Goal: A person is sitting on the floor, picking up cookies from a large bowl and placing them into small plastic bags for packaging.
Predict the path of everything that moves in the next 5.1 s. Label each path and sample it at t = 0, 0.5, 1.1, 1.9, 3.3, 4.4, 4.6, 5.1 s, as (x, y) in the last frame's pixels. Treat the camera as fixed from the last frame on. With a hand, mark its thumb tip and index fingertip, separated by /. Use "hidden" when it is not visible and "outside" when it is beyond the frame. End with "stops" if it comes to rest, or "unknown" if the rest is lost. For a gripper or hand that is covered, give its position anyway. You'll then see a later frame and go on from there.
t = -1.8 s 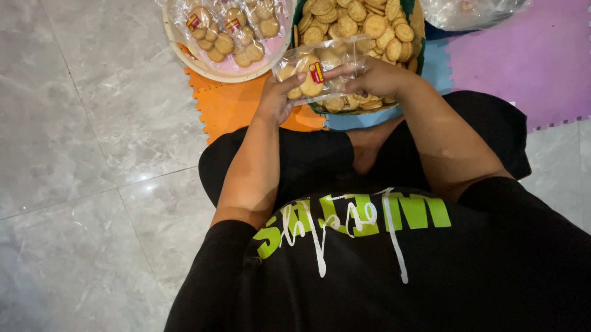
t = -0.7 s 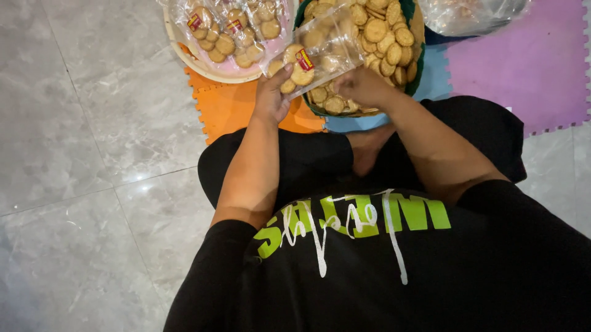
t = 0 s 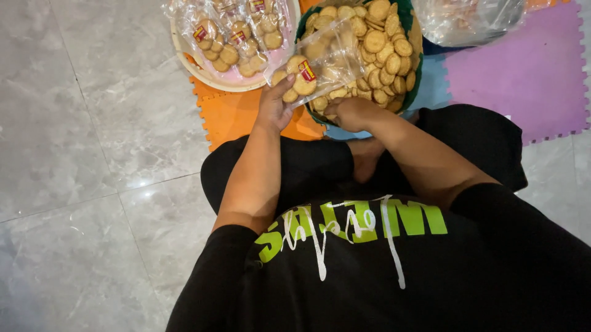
clear labeled bag of cookies: (314, 66) (314, 65) (314, 63) (318, 66) (322, 76) stops
round golden cookie: hidden hidden hidden (373, 36) (347, 77) (328, 70) (329, 70) (333, 76)
left hand: (293, 76)/(289, 70) (293, 77)/(289, 72) (291, 76)/(287, 70) (292, 79)/(294, 71) (298, 84)/(296, 73) (306, 86)/(305, 77) stops
right hand: (335, 121)/(325, 113) (342, 117)/(327, 113) (335, 111)/(328, 102) (382, 41)/(389, 25) (365, 68)/(355, 63) (340, 79)/(335, 57) (342, 76)/(339, 56) (353, 75)/(351, 76)

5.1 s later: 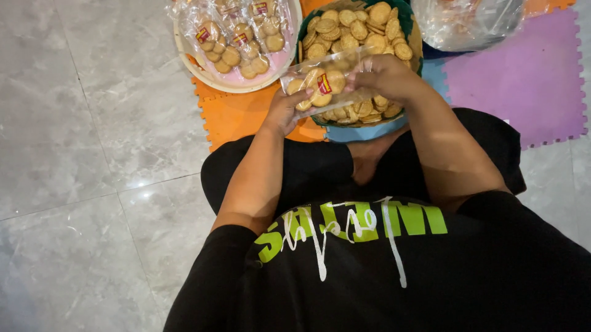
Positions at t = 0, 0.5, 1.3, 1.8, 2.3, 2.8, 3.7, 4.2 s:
clear labeled bag of cookies: (327, 83) (328, 82) (320, 65) (316, 64) (317, 64) (316, 65) (319, 70) (321, 74)
round golden cookie: (333, 81) (328, 78) (310, 65) (306, 64) (307, 66) (306, 66) (311, 69) (314, 72)
round golden cookie: hidden hidden hidden hidden hidden (387, 38) (375, 43) (366, 50)
left hand: (308, 92)/(308, 83) (311, 93)/(310, 86) (297, 84)/(297, 76) (293, 83)/(294, 78) (293, 84)/(294, 77) (294, 85)/(293, 78) (298, 86)/(297, 78) (300, 89)/(297, 79)
right hand: (354, 80)/(351, 81) (356, 75)/(348, 75) (395, 37)/(391, 31) (385, 72)/(398, 64) (406, 58)/(403, 55) (396, 38)/(399, 29) (387, 37)/(387, 37) (374, 52)/(377, 38)

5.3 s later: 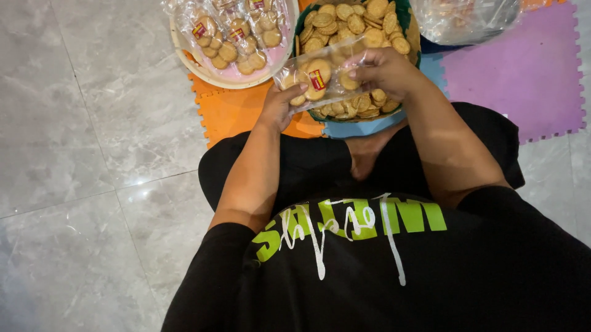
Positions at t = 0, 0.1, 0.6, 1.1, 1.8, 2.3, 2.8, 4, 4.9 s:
clear labeled bag of cookies: (321, 77) (322, 78) (322, 79) (321, 77) (321, 74) (331, 73) (335, 60) (333, 105) (335, 97)
round golden cookie: (349, 79) (346, 83) (337, 84) (334, 84) (328, 84) (336, 83) (345, 66) (341, 100) (344, 98)
left hand: (303, 87)/(302, 80) (303, 88)/(301, 79) (302, 88)/(301, 81) (303, 87)/(301, 78) (301, 86)/(302, 80) (280, 70)/(309, 73) (290, 80)/(307, 78) (312, 73)/(318, 73) (323, 71)/(325, 67)
right hand: (353, 75)/(346, 66) (349, 82)/(337, 73) (348, 85)/(344, 83) (343, 82)/(341, 76) (341, 80)/(338, 74) (353, 77)/(349, 74) (372, 43)/(372, 29) (335, 71)/(332, 66) (335, 68)/(332, 61)

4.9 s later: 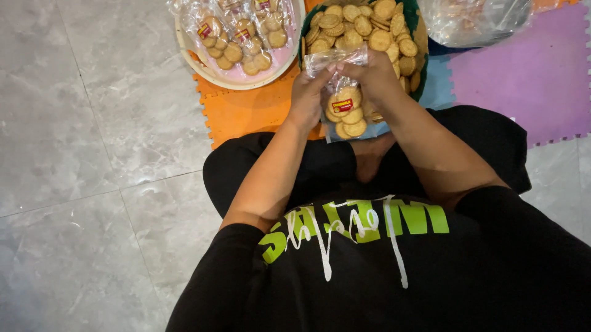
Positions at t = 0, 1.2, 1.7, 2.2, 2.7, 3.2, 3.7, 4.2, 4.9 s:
clear labeled bag of cookies: (342, 97) (343, 98) (338, 92) (347, 67) (270, 27) (259, 18) (267, 18) (280, 28) (278, 31)
round golden cookie: (350, 98) (351, 98) (345, 95) (355, 74) hidden hidden hidden hidden hidden
left hand: (330, 70)/(332, 66) (326, 71)/(328, 65) (309, 71)/(311, 70) (339, 101)/(339, 84) (283, 60)/(271, 41) (264, 60)/(250, 45) (270, 67)/(250, 40) (297, 77)/(288, 57) (341, 118)/(340, 101)
right hand: (342, 68)/(339, 60) (344, 69)/(340, 58) (349, 62)/(358, 64) (382, 33)/(383, 40) outside (493, 18)/outside (457, 32)/outside (451, 14)/outside (458, 5)/outside

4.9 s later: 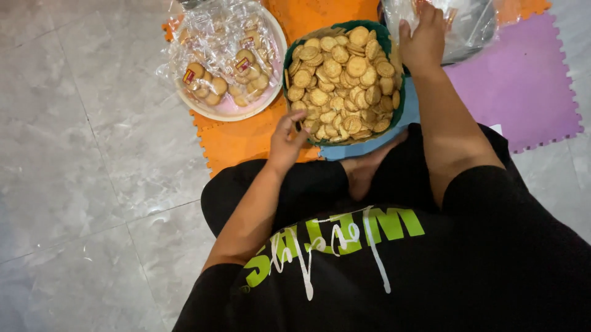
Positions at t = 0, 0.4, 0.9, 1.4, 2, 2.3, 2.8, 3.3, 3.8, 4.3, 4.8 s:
small clear labeled plastic bag: hidden (420, 20) (383, 41) (317, 121) (302, 131) (302, 133) (319, 112) (303, 100) (296, 98) stops
left hand: (308, 131)/(305, 116) (290, 130)/(288, 116) (328, 123)/(318, 100) (322, 119)/(313, 83) (290, 111)/(320, 105) (290, 108)/(323, 106) (305, 124)/(321, 100) (284, 109)/(302, 96) (281, 106)/(297, 106) (275, 108)/(288, 95) (273, 110)/(288, 98)
right hand: (404, 21)/(421, 3) (411, 33)/(419, 13) (407, 44)/(409, 17) (321, 101)/(319, 81) (322, 104)/(317, 88) (319, 115)/(320, 108) (342, 98)/(345, 96) (344, 103)/(350, 101) (400, 232)/(425, 234) (408, 102)/(431, 83) (362, 95)/(381, 83)

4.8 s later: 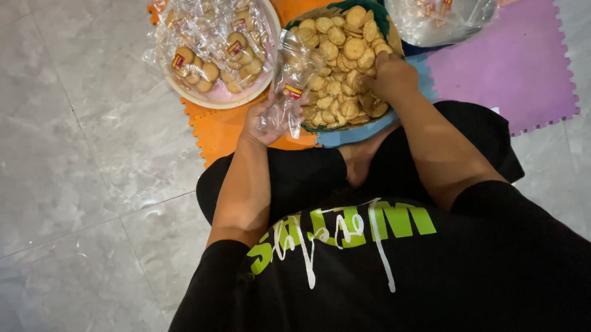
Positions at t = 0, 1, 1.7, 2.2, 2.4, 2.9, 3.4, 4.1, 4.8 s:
small clear labeled plastic bag: (291, 85) (307, 98) (315, 78) (315, 78) (316, 80) (314, 87) (297, 70) stops
round golden cookie: hidden (341, 62) (334, 76) (313, 84) (315, 87) (308, 82) (286, 71) stops
left hand: (271, 97)/(286, 84) (285, 105)/(311, 94) (247, 83)/(305, 84) (301, 105)/(303, 93) (305, 106)/(307, 97) (289, 94)/(298, 96) (284, 90)/(284, 85) stops
right hand: (362, 80)/(382, 68) (349, 66)/(355, 50) (339, 79)/(331, 60) (340, 85)/(334, 81) (340, 99)/(328, 97) (349, 113)/(327, 94) (369, 50)/(371, 50) (375, 75)/(376, 65) (350, 61)/(350, 43)

